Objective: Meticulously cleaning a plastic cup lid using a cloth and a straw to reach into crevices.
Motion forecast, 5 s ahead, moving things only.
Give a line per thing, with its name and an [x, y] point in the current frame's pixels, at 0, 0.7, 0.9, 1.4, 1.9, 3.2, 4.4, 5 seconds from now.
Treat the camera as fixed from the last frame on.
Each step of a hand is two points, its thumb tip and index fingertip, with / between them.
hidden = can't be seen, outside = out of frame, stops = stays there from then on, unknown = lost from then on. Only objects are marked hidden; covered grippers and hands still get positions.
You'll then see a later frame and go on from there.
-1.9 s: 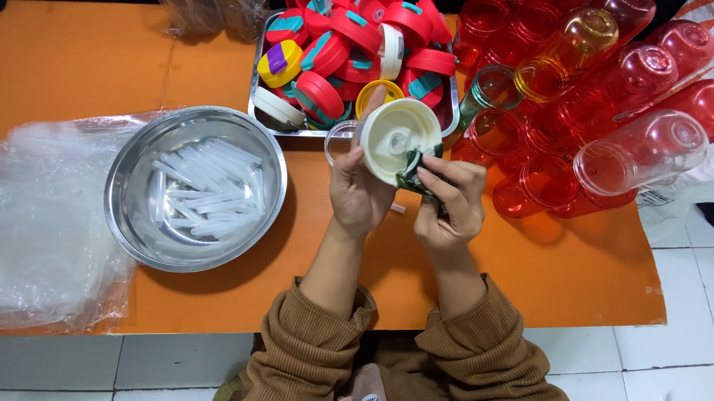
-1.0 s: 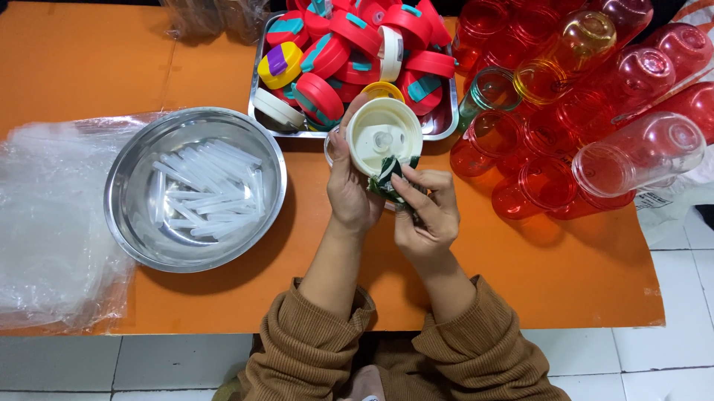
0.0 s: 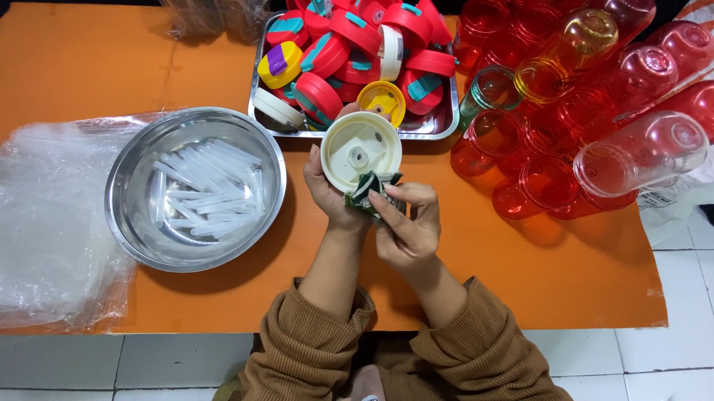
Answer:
white plastic cup lid: [360, 153] [373, 156] [396, 162] [378, 159] [342, 146] [378, 162] [394, 176] [406, 178]
green patterned cloth: [373, 193] [389, 188] [404, 191] [383, 190] [393, 163] [378, 190] stops
translucent plastic straw: [389, 207] [389, 207] [389, 207] [389, 207] [389, 207] [436, 197] [436, 195] [452, 192]
left hand: [317, 139]/[335, 113] [346, 163]/[350, 117] [392, 186]/[393, 129] [349, 165]/[368, 120] [297, 141]/[314, 131] [345, 162]/[374, 116] [376, 168]/[410, 133] [387, 161]/[417, 132]
right hand: [387, 206]/[372, 198] [388, 208]/[388, 186] [399, 210]/[408, 186] [394, 208]/[385, 190] [404, 165]/[391, 155] [441, 199]/[462, 200] [445, 195]/[452, 192] [469, 205]/[484, 171]

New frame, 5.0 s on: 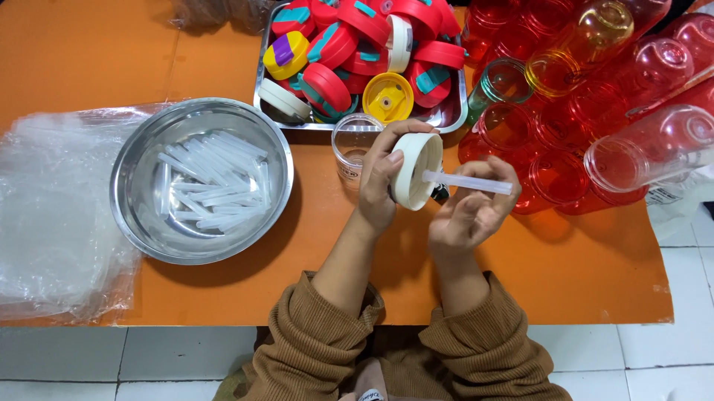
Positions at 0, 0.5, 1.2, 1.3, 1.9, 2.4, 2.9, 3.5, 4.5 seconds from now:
white plastic cup lid: [416, 170] [403, 162] [422, 155] [432, 158] [436, 157] [430, 156] [390, 154] [365, 140] [359, 145]
translucent plastic straw: [467, 183] [454, 173] [411, 108] [428, 126] [428, 115] [391, 142] hidden hidden hidden
left hand: [397, 152]/[427, 124] [381, 146]/[411, 117] [393, 130]/[417, 133] [395, 130]/[422, 120] [338, 140]/[347, 131] [396, 162]/[350, 120] [395, 175]/[378, 135] [385, 168]/[362, 127] [389, 181]/[366, 124]
right hand: [480, 198]/[495, 163] [467, 173]/[463, 165] [430, 200]/[468, 132] [405, 201]/[480, 132] [407, 171]/[493, 139] [398, 168]/[459, 123] [372, 171]/[391, 135] [342, 156]/[355, 127] [370, 171]/[365, 144]

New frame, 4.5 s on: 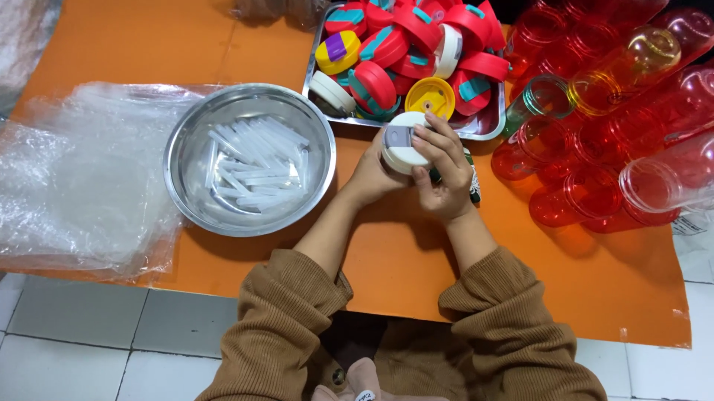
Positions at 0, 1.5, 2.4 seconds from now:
left hand: [425, 181]/[408, 125] [415, 166]/[392, 120] [428, 179]/[403, 122]
right hand: [415, 167]/[413, 141] [384, 192]/[381, 174] [439, 158]/[434, 132]

